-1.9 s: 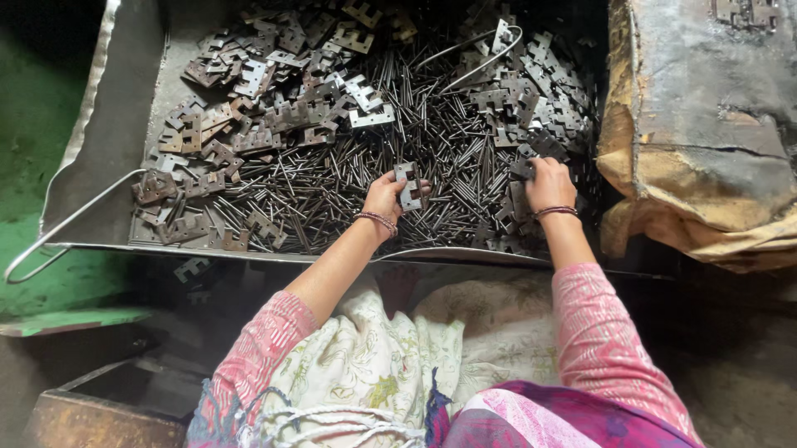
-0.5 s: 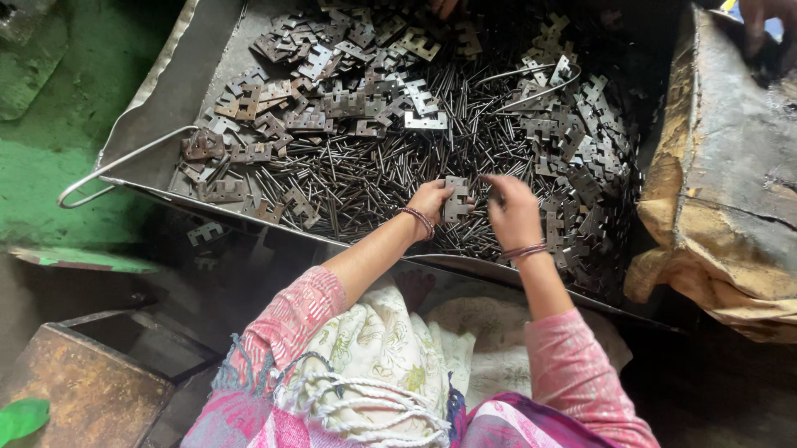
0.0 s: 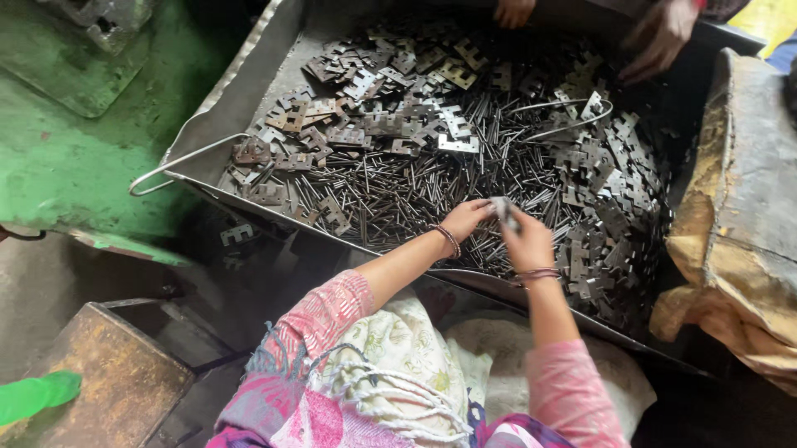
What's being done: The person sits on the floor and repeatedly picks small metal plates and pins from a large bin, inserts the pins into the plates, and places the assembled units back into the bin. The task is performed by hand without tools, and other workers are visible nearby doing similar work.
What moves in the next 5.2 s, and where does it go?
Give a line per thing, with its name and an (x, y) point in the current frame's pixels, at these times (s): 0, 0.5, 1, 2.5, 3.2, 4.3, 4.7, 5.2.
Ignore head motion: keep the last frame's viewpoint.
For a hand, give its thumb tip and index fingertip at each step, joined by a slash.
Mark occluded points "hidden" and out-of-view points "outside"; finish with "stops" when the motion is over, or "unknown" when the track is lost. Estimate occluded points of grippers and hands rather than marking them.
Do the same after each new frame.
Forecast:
left hand: (494, 205)/(502, 202) (353, 137)/(356, 122) (358, 169)/(358, 150) (499, 219)/(501, 219) (494, 225)/(493, 221) (497, 219)/(503, 218) (492, 219)/(500, 212) (491, 215)/(500, 209)

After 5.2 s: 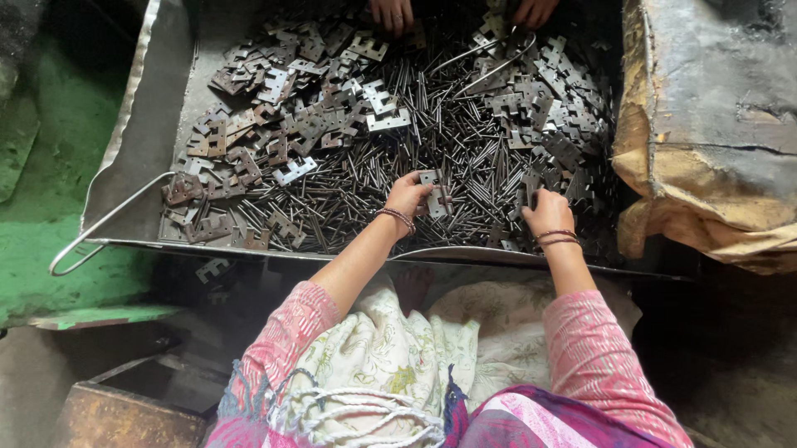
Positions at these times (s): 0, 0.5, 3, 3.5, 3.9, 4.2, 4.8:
grey notched hinge plate: (432, 194) (436, 191) hidden (720, 99) stops
left hand: (430, 185)/(437, 176) (429, 180)/(438, 172) (326, 145)/(324, 137) (305, 204)/(306, 194) (340, 155)/(338, 147) (341, 152)/(339, 147) (396, 185)/(397, 178)
right hand: (526, 208)/(536, 198) (500, 178)/(502, 170) unknown

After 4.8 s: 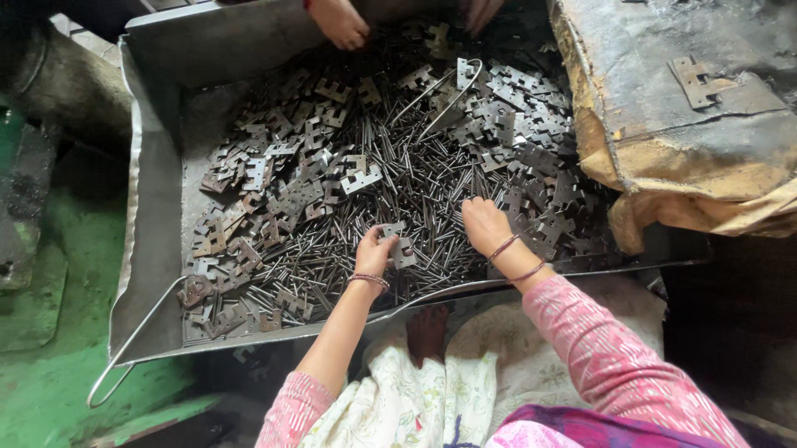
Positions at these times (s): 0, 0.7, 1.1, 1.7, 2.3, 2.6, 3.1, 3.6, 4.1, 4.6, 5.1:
silver notched hinge plate: (397, 245) (407, 237) (409, 238) (408, 235) (405, 234) (402, 235) (405, 231) (398, 228) (397, 222) (560, 105) (669, 79)
dark notched hinge plate: hidden hidden hidden hidden hidden (440, 225) (434, 218) (401, 227) (401, 223) (565, 109) (674, 78)
bright E-shaped hinge plate: (361, 179) (361, 179) (361, 179) (361, 179) (361, 179) (361, 179) (361, 179) (361, 179) (361, 179) (361, 179) (346, 172)
left hand: (396, 237)/(395, 229) (405, 233)/(408, 227) (402, 235)/(407, 226) (399, 232)/(405, 223) (395, 231)/(401, 222) (392, 232)/(398, 223) (393, 231)/(399, 221) (395, 231)/(401, 219) (400, 228)/(405, 215) (354, 211)/(359, 196) (350, 201)/(350, 195)
right hand: (472, 220)/(471, 216) (425, 248)/(432, 243) (510, 210)/(508, 201) (478, 203)/(481, 194) (459, 229)/(435, 221) (465, 233)/(444, 224) (436, 231)/(443, 219) (403, 238)/(409, 225) (409, 243)/(406, 217) (564, 125)/(561, 102) (652, 117)/(668, 82)

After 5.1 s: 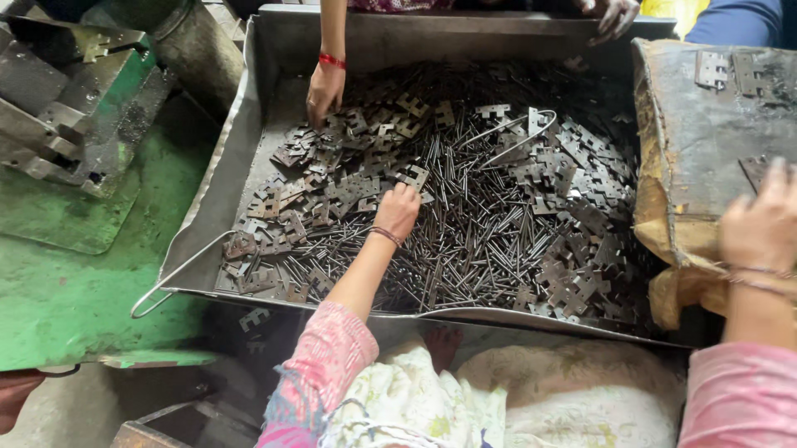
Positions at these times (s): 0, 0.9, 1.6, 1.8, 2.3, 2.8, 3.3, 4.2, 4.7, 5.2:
silver notched hinge plate: hidden hidden hidden (473, 239) (450, 252) (446, 258) (451, 256) stops
left hand: (413, 206)/(414, 200) (474, 265)/(484, 256) (493, 266)/(504, 260) (475, 247)/(479, 233) (458, 252)/(458, 244) (456, 249)/(454, 238) (451, 251)/(447, 230) (443, 246)/(442, 224) (448, 248)/(452, 228) (447, 243)/(453, 228)
right hand: (734, 202)/(758, 174) (539, 282)/(536, 266) (556, 273)/(552, 259) (575, 265)/(572, 254) (557, 250)/(564, 241) (491, 267)/(490, 255) (475, 265)/(483, 268) (496, 253)/(505, 255) (495, 279)/(493, 252) (501, 276)/(499, 254)

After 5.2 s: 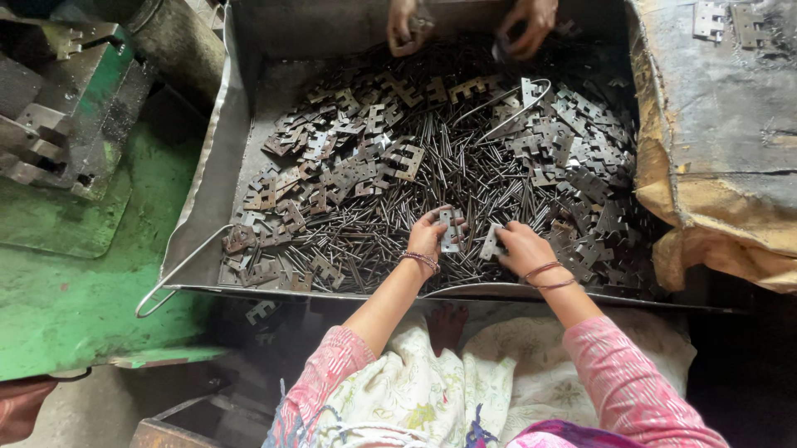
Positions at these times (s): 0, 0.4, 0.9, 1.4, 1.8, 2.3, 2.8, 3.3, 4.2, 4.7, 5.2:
grey notched hinge plate: (492, 241) (465, 237) (457, 231) (457, 226) (461, 225) (462, 230) (464, 240) (462, 246) (467, 234) hidden hidden
left hand: (445, 223)/(449, 207) (448, 218)/(455, 209) (449, 218)/(451, 204) (451, 221)/(454, 203) (457, 227)/(456, 204) (455, 226)/(452, 207) (448, 222)/(450, 219) (452, 221)/(444, 226) (451, 219)/(453, 223) (455, 220)/(462, 224) (343, 197)/(338, 181)
right hand: (501, 252)/(498, 230) (471, 252)/(459, 223) (454, 247)/(461, 218) (452, 239)/(461, 212) (459, 238)/(465, 212) (462, 242)/(465, 218) (465, 251)/(465, 224) (461, 258)/(468, 228) (489, 239)/(488, 235) unknown

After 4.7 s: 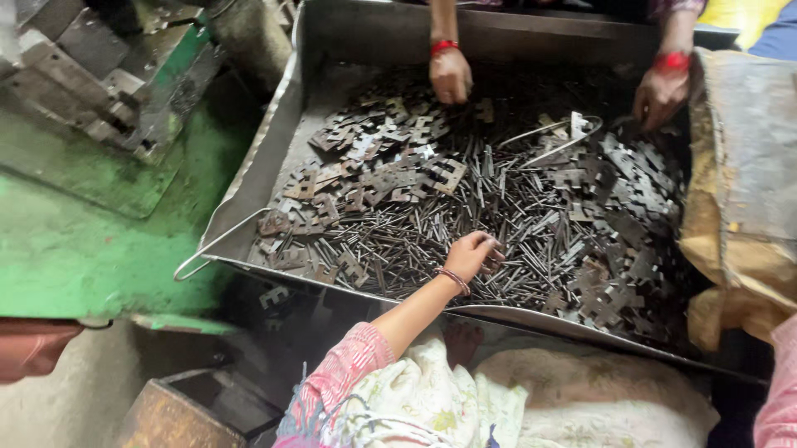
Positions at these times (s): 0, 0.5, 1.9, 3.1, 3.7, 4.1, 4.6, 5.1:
thin steel pin: hidden hidden hidden hidden hidden hidden (541, 239) (482, 232)
left hand: (492, 240)/(498, 245) (385, 198)/(383, 182) (495, 237)/(491, 233) (505, 235)/(502, 226) (496, 242)/(496, 237) (481, 248)/(477, 228) (482, 243)/(474, 228) (473, 226)/(486, 236)

